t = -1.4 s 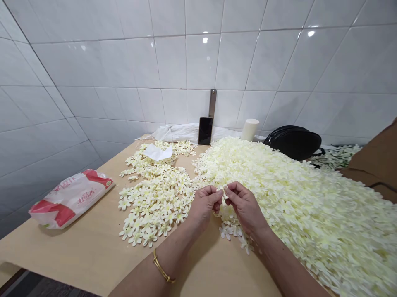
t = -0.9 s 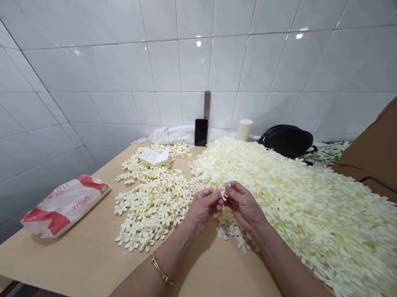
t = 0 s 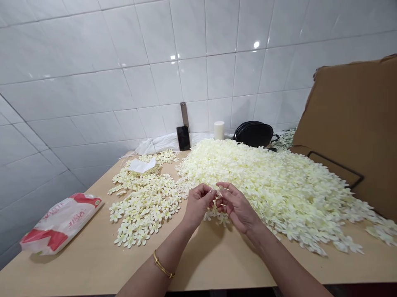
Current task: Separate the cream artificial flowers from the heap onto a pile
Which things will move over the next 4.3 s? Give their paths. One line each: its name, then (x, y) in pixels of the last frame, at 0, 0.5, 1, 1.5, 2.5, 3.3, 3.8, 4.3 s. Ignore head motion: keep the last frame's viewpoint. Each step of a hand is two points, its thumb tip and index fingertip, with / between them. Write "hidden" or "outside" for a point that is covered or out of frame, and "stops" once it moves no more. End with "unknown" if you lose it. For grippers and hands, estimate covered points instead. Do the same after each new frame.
small stack of cream artificial flowers: (218, 194) (219, 177) (204, 172) (214, 167) (213, 179) (207, 177) (209, 180) (210, 175)
left hand: (218, 190)/(214, 196) (222, 178)/(215, 178) (211, 170)/(206, 171) (211, 172)/(211, 172) (215, 175)/(216, 176) (210, 173)/(207, 175) (211, 172)/(209, 178) (208, 178)/(207, 181)
right hand: (217, 190)/(217, 186) (224, 166)/(228, 178) (213, 162)/(216, 172) (212, 165)/(213, 167) (212, 166)/(217, 182) (223, 168)/(216, 161) (210, 175)/(209, 178) (207, 177)/(209, 176)

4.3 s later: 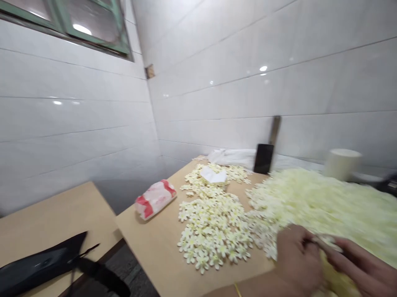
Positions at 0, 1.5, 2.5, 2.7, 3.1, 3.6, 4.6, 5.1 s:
small stack of cream artificial flowers: (324, 243) (330, 248) (341, 249) (342, 255) (340, 251) (344, 253) (314, 249) (326, 243)
left hand: (318, 245)/(317, 250) (340, 252)/(334, 252) (351, 255)/(332, 251) (348, 256)/(334, 256) (340, 247)/(328, 250) (350, 257)/(331, 255) (323, 226)/(322, 239) (338, 247)/(328, 248)
right hand: (315, 242)/(314, 239) (338, 243)/(335, 252) (339, 235)/(354, 265) (338, 232)/(357, 268) (351, 232)/(365, 267) (347, 232)/(352, 262) (339, 234)/(353, 260) (329, 234)/(330, 246)

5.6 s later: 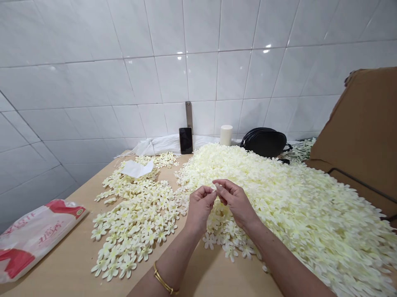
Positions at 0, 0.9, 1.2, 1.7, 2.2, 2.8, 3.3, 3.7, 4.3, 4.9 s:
small stack of cream artificial flowers: (215, 189) (215, 193) (213, 194) (207, 196) (205, 198) (209, 197) (202, 201) (194, 209) (205, 201) (212, 202)
left hand: (221, 191)/(215, 197) (219, 195)/(214, 202) (214, 194)/(209, 202) (208, 190)/(210, 199) (210, 197)/(206, 203) (214, 197)/(207, 205) (205, 190)/(206, 199) (192, 189)/(201, 193) (202, 188)/(211, 191) (212, 198)/(210, 204)
right hand: (216, 184)/(213, 187) (213, 185)/(220, 198) (213, 184)/(217, 197) (214, 183)/(219, 199) (224, 188)/(221, 186) (213, 190)/(217, 198) (223, 178)/(228, 193) (235, 180)/(231, 175) (207, 197)/(207, 204) (213, 187)/(222, 203)

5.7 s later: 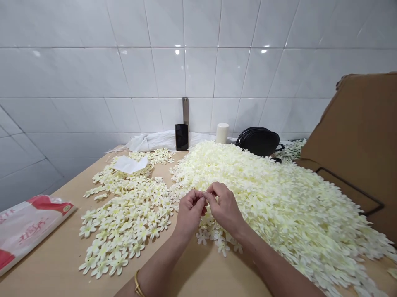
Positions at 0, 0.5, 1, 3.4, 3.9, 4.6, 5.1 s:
left hand: (208, 198)/(207, 202) (206, 197)/(207, 201) (226, 228)/(219, 198) (122, 197)/(113, 178) (158, 148)/(157, 149) (167, 157)/(167, 155) (163, 219)/(167, 200)
right hand: (207, 192)/(209, 200) (216, 181)/(213, 190) (303, 234)/(320, 215) (152, 239)/(150, 216) unknown

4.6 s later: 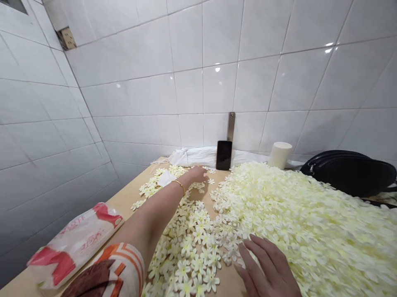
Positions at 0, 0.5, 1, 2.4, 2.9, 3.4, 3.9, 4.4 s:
white paper tissue: (166, 177) (166, 177) (166, 177) (166, 177) (176, 184) (76, 231) (89, 247) (96, 263)
left hand: (210, 178)/(208, 174) (215, 279)/(216, 245) (222, 265)/(219, 245) (162, 221)/(164, 218) (166, 183)/(165, 183) (61, 237)/(81, 232) (107, 265)/(114, 261) outside/(168, 280)
right hand: (242, 270)/(238, 253) (243, 260)/(237, 242) (255, 261)/(249, 246) outside unknown

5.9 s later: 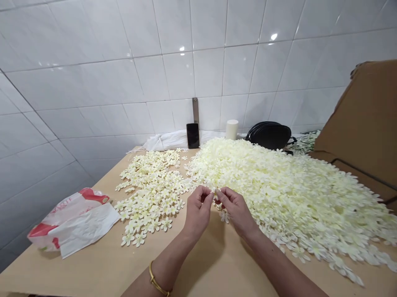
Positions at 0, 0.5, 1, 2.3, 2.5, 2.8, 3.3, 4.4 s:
cream artificial flower: (215, 196) (215, 212) (219, 222) (212, 233) (214, 237) (211, 219) (213, 225) hidden
left hand: (215, 194)/(213, 200) (214, 205)/(208, 230) (222, 225)/(208, 242) (216, 232)/(209, 228) (218, 237)/(215, 232) (209, 223)/(210, 224) (217, 230)/(210, 226) (204, 230)/(208, 238)
right hand: (217, 191)/(216, 199) (217, 208)/(222, 221) (222, 222)/(216, 224) (213, 235)/(212, 233) (214, 239)/(218, 237) (216, 222)/(212, 223) (212, 229)/(213, 227) (213, 225)/(207, 223)

